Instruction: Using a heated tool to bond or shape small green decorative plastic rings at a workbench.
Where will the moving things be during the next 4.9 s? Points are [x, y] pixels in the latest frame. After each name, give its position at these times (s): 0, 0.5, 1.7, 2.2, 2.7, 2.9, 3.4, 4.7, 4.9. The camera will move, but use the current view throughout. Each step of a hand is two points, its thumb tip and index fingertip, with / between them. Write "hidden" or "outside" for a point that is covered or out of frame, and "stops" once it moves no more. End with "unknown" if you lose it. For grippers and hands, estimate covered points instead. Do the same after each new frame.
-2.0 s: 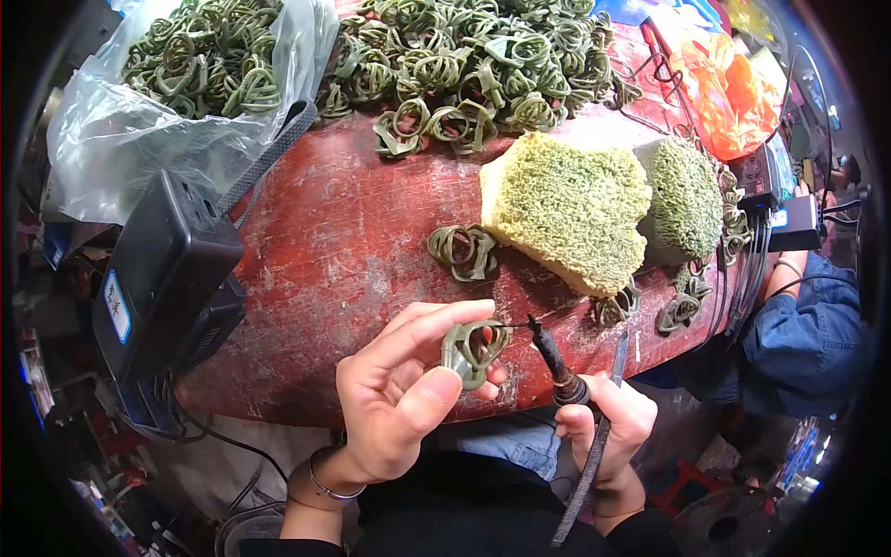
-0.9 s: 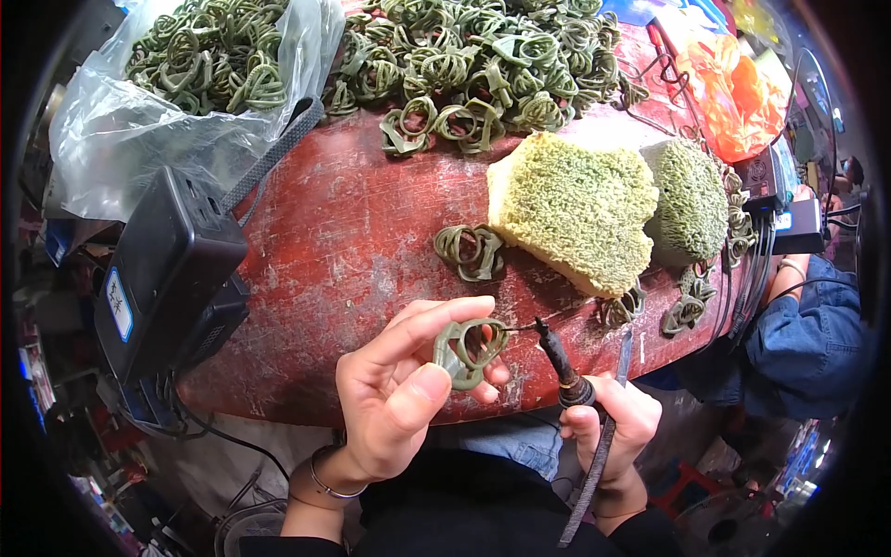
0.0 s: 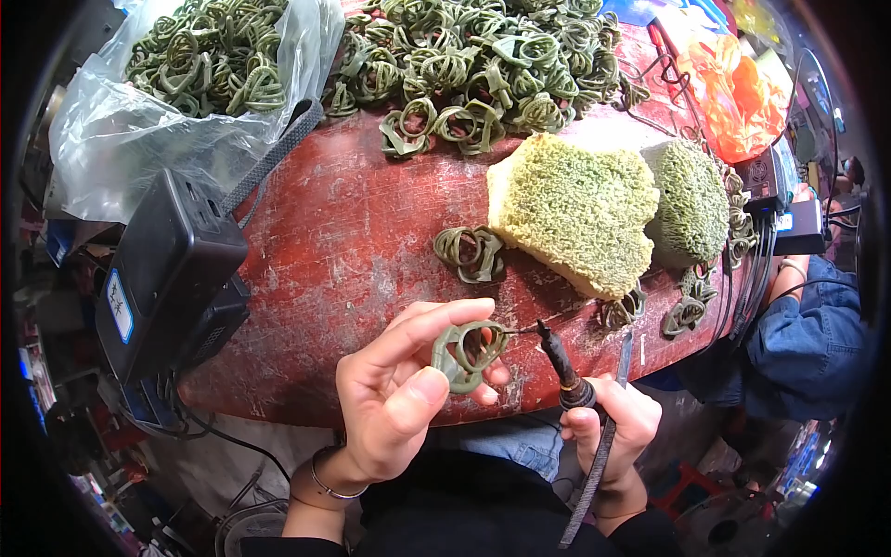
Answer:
black soldering iron: [567, 375] [564, 377] [565, 377] [562, 376] [569, 376] [568, 374] [574, 373] hidden [589, 370]
green plastic ring ornament: [466, 354] [461, 350] [462, 352] [460, 349] [475, 349] [476, 348] [472, 345] [499, 343] [501, 345]
left hand: [437, 367]/[476, 304] [426, 365]/[467, 298] [428, 363]/[466, 297] [423, 361]/[466, 292] [465, 372]/[474, 295] [468, 381]/[472, 297] [465, 376]/[476, 301] [520, 391]/[485, 292] [521, 390]/[489, 291]

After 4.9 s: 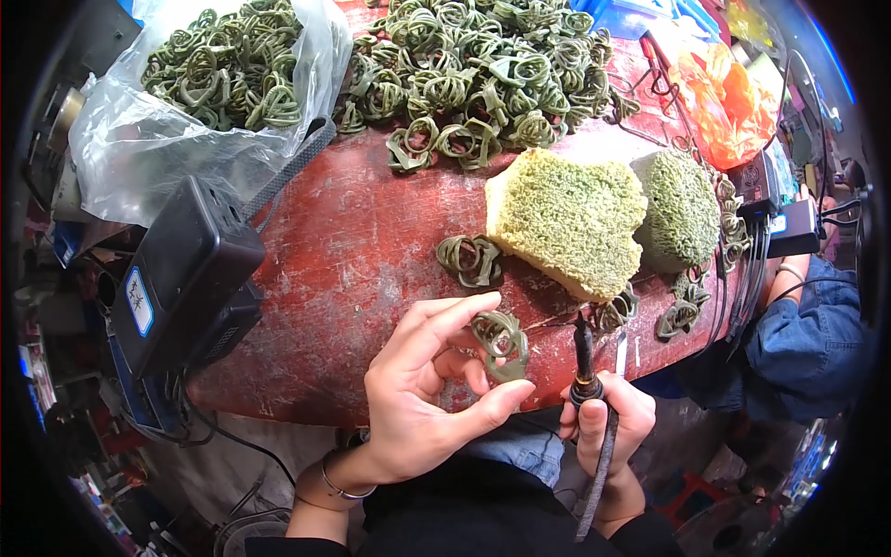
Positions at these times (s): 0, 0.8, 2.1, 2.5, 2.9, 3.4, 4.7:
black soldering iron: [585, 372] [583, 372] [579, 365] [586, 361] [593, 364] [594, 365] [636, 338]
green plastic ring ornament: [498, 345] [506, 360] [442, 338] [427, 339] [435, 398] [427, 398] [424, 382]
green plastic ring ornament: [469, 260] [469, 260] [464, 257] [451, 294] [500, 358] [490, 352] [492, 339]
left hand: [517, 388]/[487, 294] [527, 398]/[501, 308] [477, 318]/[469, 267] [469, 330]/[449, 296] [509, 399]/[507, 345] [508, 398]/[492, 345] [506, 384]/[451, 320]
right hand: [574, 401]/[571, 393] [576, 403]/[571, 393] [574, 399]/[568, 396] [587, 395]/[571, 394] [590, 394]/[573, 395] [590, 394]/[573, 394] [620, 363]/[638, 361]

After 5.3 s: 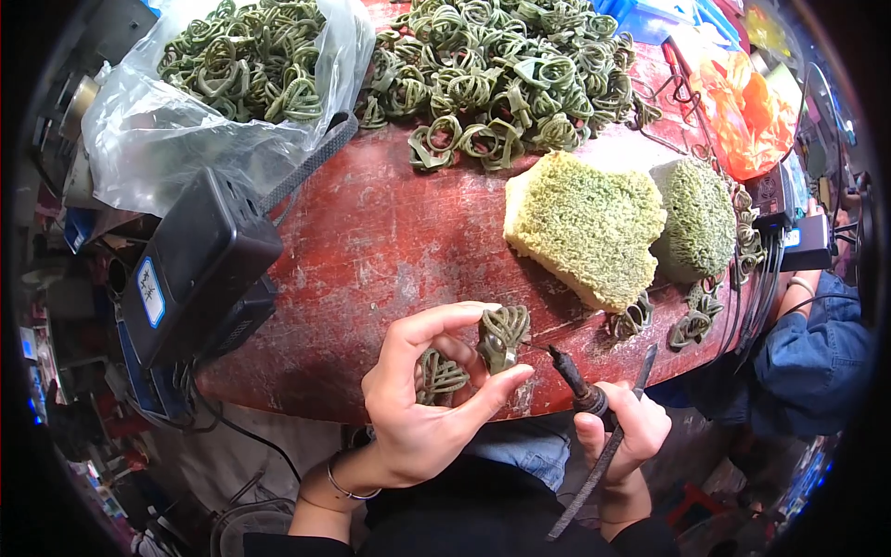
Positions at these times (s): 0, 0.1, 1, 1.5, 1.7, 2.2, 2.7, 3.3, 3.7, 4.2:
black soldering iron: [581, 387] [578, 387] [569, 384] [616, 375] [685, 337] [687, 319] [627, 399] [574, 395] [581, 395] [591, 400]
green plastic ring ornament: [503, 336] [502, 335] [499, 333] [498, 335] [501, 335] [475, 332] [500, 333] [502, 338] [505, 339] [508, 342]
left hand: [520, 370]/[475, 310] [519, 368]/[474, 308] [514, 365]/[473, 307] [513, 367]/[467, 308] [517, 370]/[472, 311] [495, 370]/[442, 314] [512, 367]/[465, 306] [509, 376]/[471, 312] [511, 377]/[472, 314] [515, 381]/[481, 333]
right hand: [559, 416]/[593, 390] [557, 414]/[591, 390] [549, 415]/[588, 386] [594, 404]/[612, 384] [670, 362]/[670, 365] [669, 349]/[690, 346] [599, 423]/[620, 396] [550, 420]/[578, 394] [551, 424]/[579, 396] [556, 427]/[581, 399]

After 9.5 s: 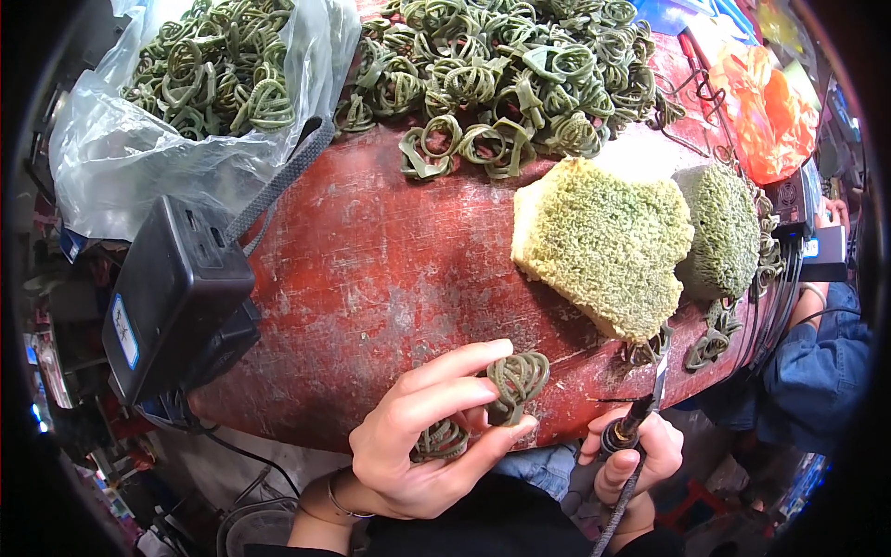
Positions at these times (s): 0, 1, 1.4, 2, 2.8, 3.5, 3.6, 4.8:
black soldering iron: [628, 425] [725, 327] [668, 391] [626, 404] [603, 411] [609, 421] [606, 422] hidden
green plastic ring ornament: [515, 386] [517, 384] [518, 388] [510, 388] [501, 389] [497, 403] [499, 402] [492, 409]
left hand: [521, 429]/[478, 385] [519, 420]/[483, 387] [520, 425]/[491, 383] [524, 434]/[462, 353] [521, 408]/[502, 354] [543, 457]/[482, 372] [541, 452]/[485, 370] [531, 455]/[484, 360]
right hand: [602, 448]/[596, 426] [710, 357]/[709, 367] [650, 419]/[650, 405] [598, 438]/[614, 411] [575, 444]/[607, 415] [577, 456]/[597, 425] [574, 456]/[595, 425] unknown

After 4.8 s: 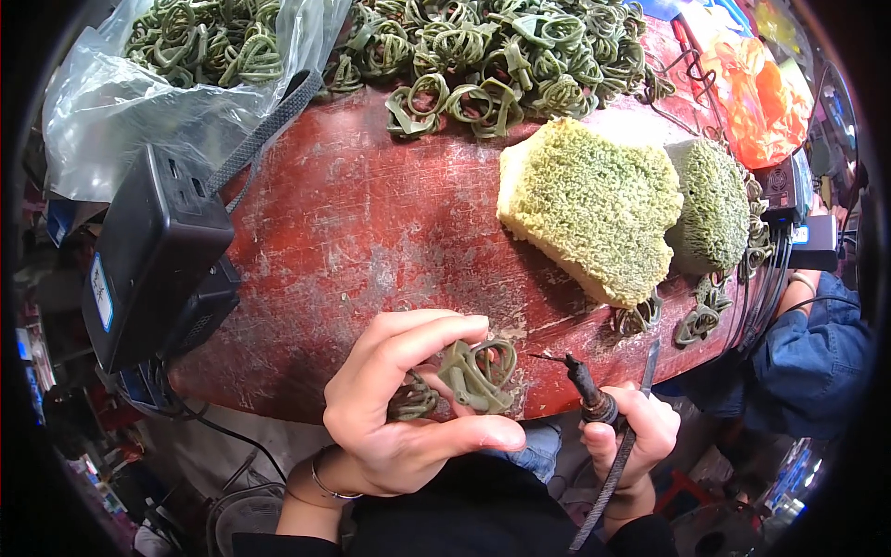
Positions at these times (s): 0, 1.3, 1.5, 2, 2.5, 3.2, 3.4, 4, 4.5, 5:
black soldering iron: hidden [785, 245] [783, 269] [685, 329] [681, 366] [662, 387] [637, 388] [587, 387] [577, 388] [589, 392]
green plastic ring ornament: [412, 400] [500, 418] [434, 422] [444, 399] [458, 367] [471, 421] [459, 421] [428, 397] stops
green plastic ring ornament: hidden hidden hidden hidden [584, 350] [569, 388] [552, 379] [501, 341] stops
left hand: [519, 426]/[469, 321] [558, 389]/[564, 345] [512, 389]/[517, 338] [581, 113]/[575, 93] [566, 362]/[549, 349] [563, 438]/[552, 342] [551, 424]/[536, 334] [497, 371]/[477, 299] stops

